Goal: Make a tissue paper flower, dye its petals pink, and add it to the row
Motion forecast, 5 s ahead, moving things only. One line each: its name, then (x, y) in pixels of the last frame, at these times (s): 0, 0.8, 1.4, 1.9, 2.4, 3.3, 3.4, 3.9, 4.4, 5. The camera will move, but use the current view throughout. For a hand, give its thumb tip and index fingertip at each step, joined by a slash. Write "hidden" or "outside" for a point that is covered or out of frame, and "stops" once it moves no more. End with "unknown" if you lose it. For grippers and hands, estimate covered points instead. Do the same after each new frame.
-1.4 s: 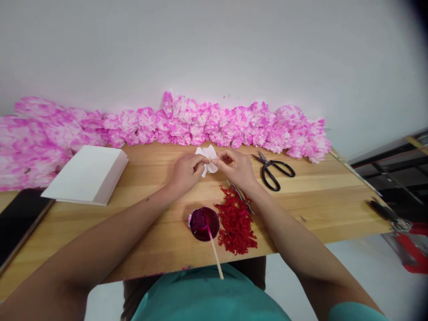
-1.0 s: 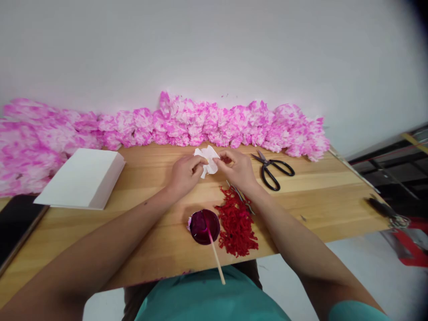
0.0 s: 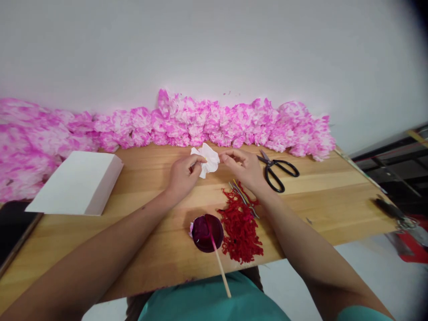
white tissue paper flower: (207, 159) (212, 165) (212, 164) (212, 164) (210, 164) (210, 168) stops
left hand: (197, 164)/(206, 163) (202, 170)/(211, 172) (202, 170)/(210, 171) (203, 170)/(212, 171) (204, 163)/(206, 154) (206, 164)/(208, 163) stops
right hand: (221, 156)/(217, 159) (217, 158)/(215, 159) (233, 223)/(219, 224) (229, 162)/(235, 175) (215, 159)/(213, 161) (211, 163)/(215, 167) (210, 164)/(216, 167) (213, 161)/(212, 161) (216, 159)/(212, 159) (210, 166)/(207, 167)

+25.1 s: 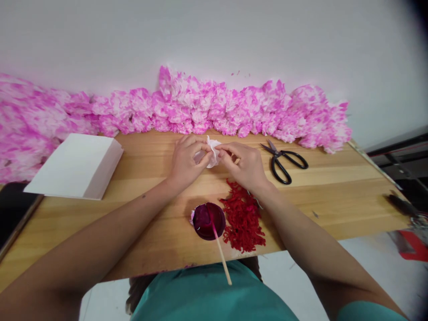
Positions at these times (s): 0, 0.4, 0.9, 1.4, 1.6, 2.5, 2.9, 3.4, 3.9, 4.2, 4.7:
left hand: (210, 152)/(211, 154) (211, 151)/(213, 153) (211, 152)/(212, 153) (213, 152)/(213, 153) (211, 153)/(212, 154) (210, 152)/(210, 153) (213, 156)/(214, 156) (212, 155)/(212, 157) (212, 156)/(211, 158) (215, 160)/(214, 159) (214, 159)/(214, 160)
right hand: (220, 153)/(213, 153) (217, 156)/(214, 158) (217, 154)/(219, 158) (223, 147)/(224, 163) (221, 152)/(219, 164) (220, 156)/(219, 161) (219, 157)/(219, 162) (221, 156)/(219, 159) (222, 160)/(220, 165) stops

